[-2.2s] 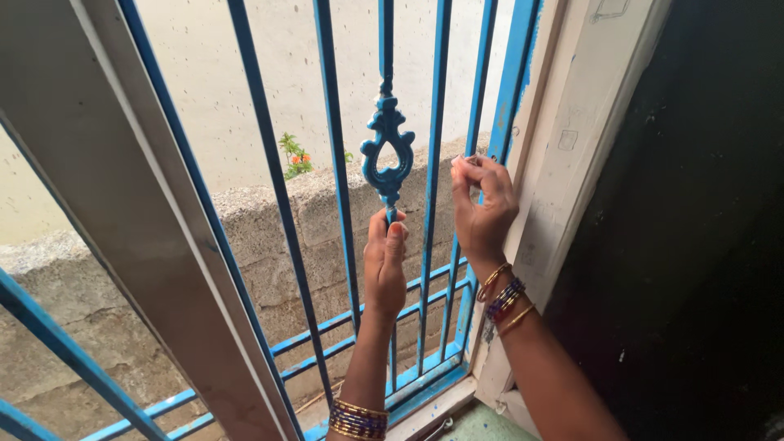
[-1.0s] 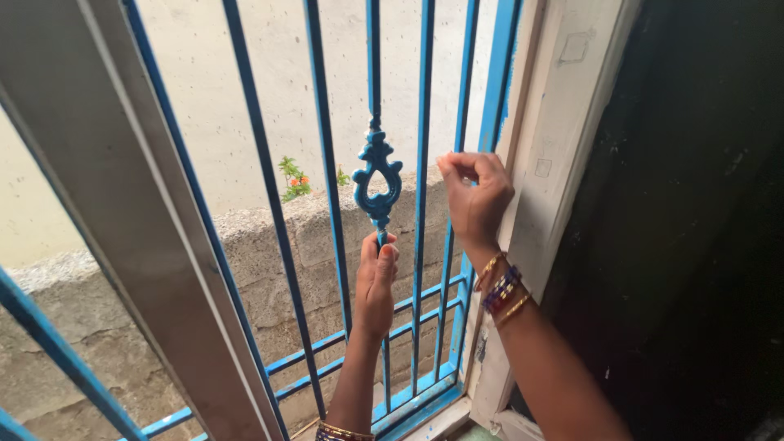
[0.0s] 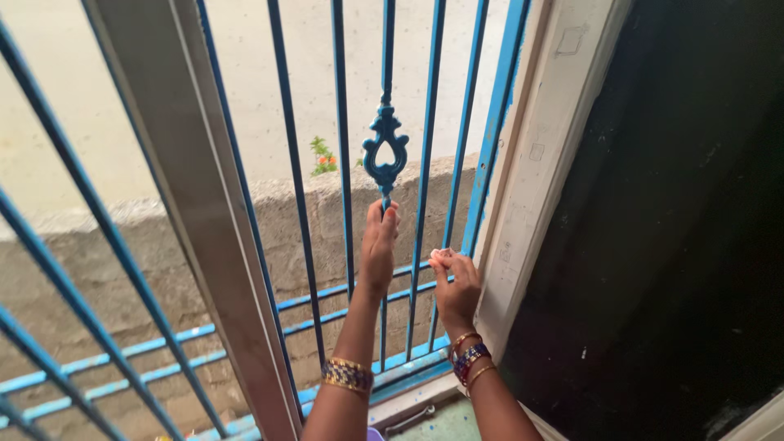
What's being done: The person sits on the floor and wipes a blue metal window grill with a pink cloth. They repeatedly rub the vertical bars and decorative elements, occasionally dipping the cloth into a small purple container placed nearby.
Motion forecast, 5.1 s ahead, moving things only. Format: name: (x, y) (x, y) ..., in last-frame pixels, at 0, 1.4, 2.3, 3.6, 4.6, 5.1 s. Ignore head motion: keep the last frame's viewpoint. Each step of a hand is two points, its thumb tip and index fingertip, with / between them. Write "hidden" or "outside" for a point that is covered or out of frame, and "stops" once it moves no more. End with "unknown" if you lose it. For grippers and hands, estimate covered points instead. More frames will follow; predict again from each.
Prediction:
small pink cloth: (439, 255) (418, 198) (411, 195) (412, 66) (408, 92) (407, 135)
left hand: (390, 211)/(398, 207) (369, 212)/(389, 206) (380, 218)/(390, 203) (375, 221)/(386, 206) (376, 222)/(386, 210) (374, 223)/(381, 205)
right hand: (431, 259)/(437, 255) (409, 209)/(414, 205) (403, 202)/(409, 196) (410, 71)/(414, 65) (400, 102)/(405, 93) (406, 146)/(408, 144)

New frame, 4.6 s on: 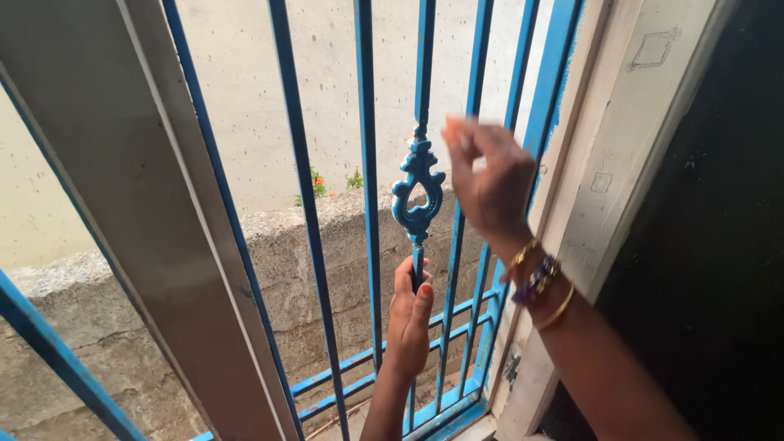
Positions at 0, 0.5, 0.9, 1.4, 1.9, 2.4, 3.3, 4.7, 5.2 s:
small pink cloth: (454, 123) (455, 174) (445, 277) (443, 303) (447, 319) (439, 356) (440, 322) (431, 137) (435, 152)
left hand: (424, 284)/(425, 260) (423, 287)/(422, 256) (422, 286)/(422, 259) (426, 287)/(421, 258) (449, 324)/(417, 286) (414, 410)/(415, 403) (444, 324)/(442, 321) (428, 152)/(433, 138) (428, 182)/(437, 166)
right hand: (445, 135)/(450, 124) (454, 188)/(455, 185) (440, 289)/(441, 281) (438, 315)/(437, 308) (456, 333)/(452, 323) (432, 355)/(438, 344) (470, 347)/(461, 327) (460, 279)/(476, 240) (459, 280)/(471, 243)

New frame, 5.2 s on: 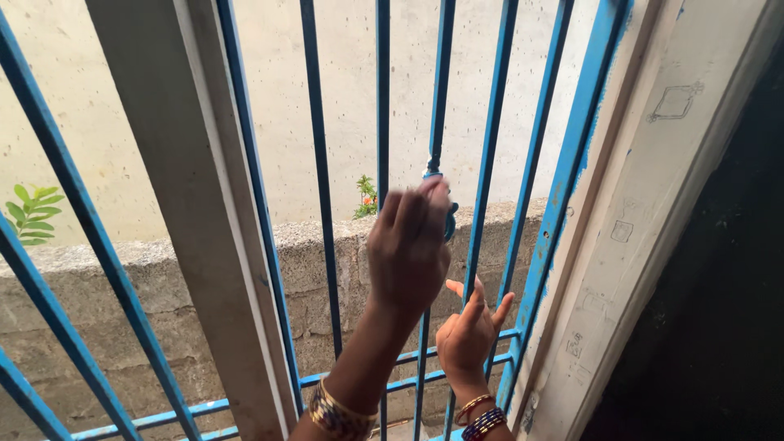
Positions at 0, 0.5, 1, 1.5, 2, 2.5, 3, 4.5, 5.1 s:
small pink cloth: (436, 185) (424, 230) (418, 245) (440, 245) (447, 199) (438, 122) outside (437, 145) (429, 245)
left hand: (428, 211)/(436, 198) (428, 249)/(433, 234) (422, 256)/(431, 248) (440, 264)/(447, 252) (448, 216)/(449, 212) (442, 126)/(442, 137) (437, 5)/outside (429, 154)/(437, 165) (442, 254)/(436, 259)
right hand: (465, 309)/(477, 275) (463, 313)/(474, 279) (464, 312)/(468, 285) (456, 307)/(467, 284) (465, 311)/(474, 277) (460, 240)/(449, 252) (468, 239)/(458, 252) (460, 240)/(457, 250) (462, 243)/(457, 250)

